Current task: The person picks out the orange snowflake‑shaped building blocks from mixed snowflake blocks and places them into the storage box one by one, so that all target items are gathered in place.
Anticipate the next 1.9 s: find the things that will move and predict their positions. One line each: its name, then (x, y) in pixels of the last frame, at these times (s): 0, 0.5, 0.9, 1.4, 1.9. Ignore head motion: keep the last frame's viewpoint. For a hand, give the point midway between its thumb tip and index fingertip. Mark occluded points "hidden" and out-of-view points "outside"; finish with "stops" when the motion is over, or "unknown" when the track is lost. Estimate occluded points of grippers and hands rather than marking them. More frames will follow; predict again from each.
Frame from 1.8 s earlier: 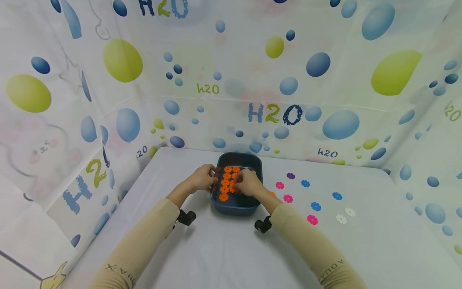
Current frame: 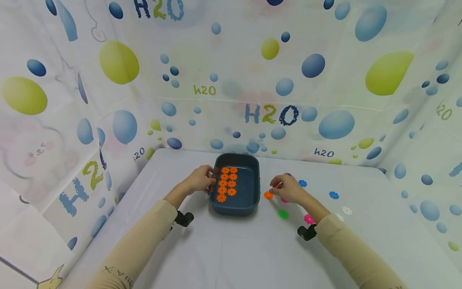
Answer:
orange snowflake block: (268, 195) (268, 195) (269, 194) (266, 185) (238, 191)
right hand: (264, 188) (263, 194) (266, 192) (261, 184) (234, 190)

